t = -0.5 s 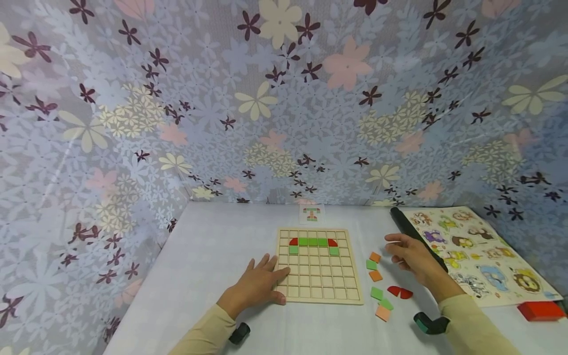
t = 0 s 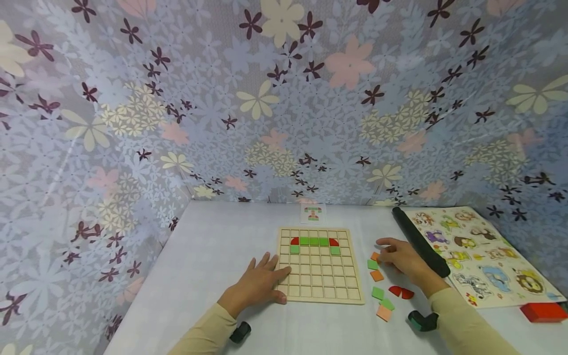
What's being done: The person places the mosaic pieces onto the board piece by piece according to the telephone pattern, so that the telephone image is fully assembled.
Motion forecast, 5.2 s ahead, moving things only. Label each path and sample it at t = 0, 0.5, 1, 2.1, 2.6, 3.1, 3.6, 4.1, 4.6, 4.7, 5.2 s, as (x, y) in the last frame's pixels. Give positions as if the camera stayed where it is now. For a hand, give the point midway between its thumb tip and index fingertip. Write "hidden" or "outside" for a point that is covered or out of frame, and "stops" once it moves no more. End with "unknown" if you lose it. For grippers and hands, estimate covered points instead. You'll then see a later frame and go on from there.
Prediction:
orange square tile: (375, 256) (378, 257) (377, 242) (320, 242) (315, 249) stops
orange square tile: (376, 276) (376, 276) (376, 276) (376, 276) (376, 276) (376, 276) (376, 276) (376, 276) (382, 271) (384, 269) (387, 250)
right hand: (383, 249) (381, 255) (377, 239) (326, 241) (323, 247) (368, 231) (384, 259) (379, 273) (383, 270) (385, 268) (386, 248)

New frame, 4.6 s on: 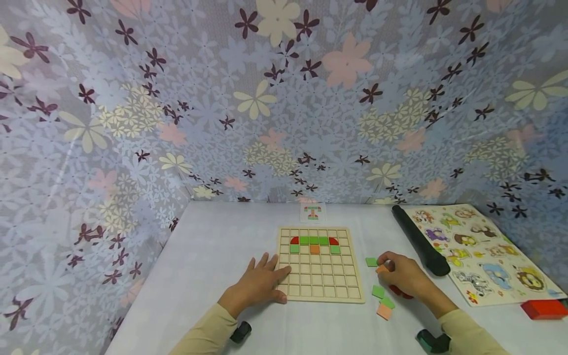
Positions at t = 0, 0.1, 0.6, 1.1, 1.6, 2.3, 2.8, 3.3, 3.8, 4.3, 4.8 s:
orange square tile: (382, 269) (384, 267) (387, 249) (371, 229) (332, 233) (317, 258) stops
right hand: (383, 269) (385, 267) (386, 246) (373, 227) (339, 233) (324, 255) (324, 259) (344, 233) (395, 266) (389, 307) (384, 318)

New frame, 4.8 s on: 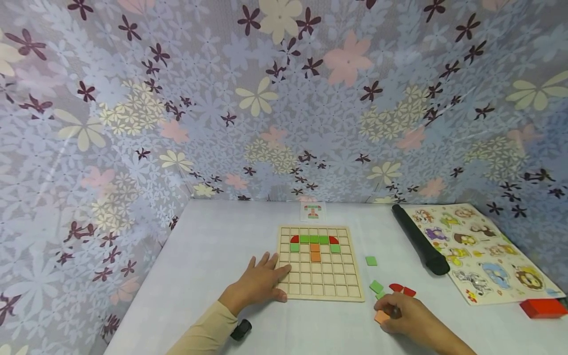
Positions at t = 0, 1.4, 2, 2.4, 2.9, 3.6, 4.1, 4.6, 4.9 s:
orange square tile: (381, 317) (348, 234) (318, 266) stops
red quarter-circle tile: (409, 292) (409, 292) (409, 292) (409, 292) (409, 292) (411, 294) (415, 293) (406, 262) (380, 246)
right hand: (382, 316) (353, 235) (324, 265) (331, 252) (386, 239) (408, 291) (417, 290) (405, 258) (384, 245)

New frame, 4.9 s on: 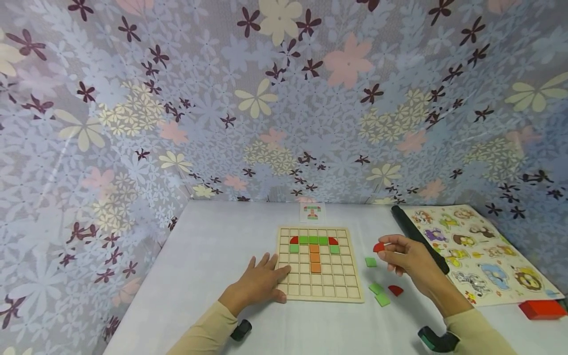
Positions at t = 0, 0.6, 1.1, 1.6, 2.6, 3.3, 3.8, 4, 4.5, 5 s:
red quarter-circle tile: (379, 248) (328, 238) (306, 264) stops
red quarter-circle tile: (396, 290) (396, 290) (396, 290) (396, 290) (396, 290) (396, 290) (396, 289) (397, 289) (394, 274) (376, 247)
right hand: (383, 246) (334, 238) (313, 263) (313, 268) (353, 245) (402, 273) (396, 289) (399, 290) (393, 272) (377, 246)

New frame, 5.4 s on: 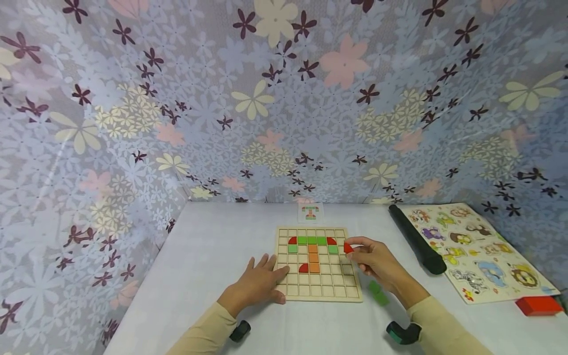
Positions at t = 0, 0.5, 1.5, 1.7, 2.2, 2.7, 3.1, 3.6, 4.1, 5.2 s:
red quarter-circle tile: (348, 248) (327, 266) stops
green square tile: (369, 261) (369, 261) (369, 261) (369, 261) (368, 262) (369, 259) (368, 245) (337, 265) (327, 278) (326, 280)
right hand: (351, 248) (332, 266) (373, 236) (377, 243) (374, 258) (374, 257) (368, 243) (343, 263) (335, 278) (377, 278)

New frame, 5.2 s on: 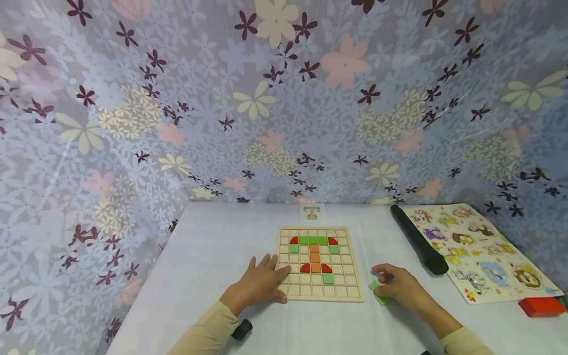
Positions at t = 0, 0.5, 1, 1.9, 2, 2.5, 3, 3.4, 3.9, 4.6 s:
green square tile: (375, 286) (375, 285) (373, 249) (318, 271) (317, 275) stops
right hand: (379, 278) (377, 282) (373, 248) (324, 272) (323, 275) (336, 265) (343, 280) (329, 283) (386, 284) (389, 298)

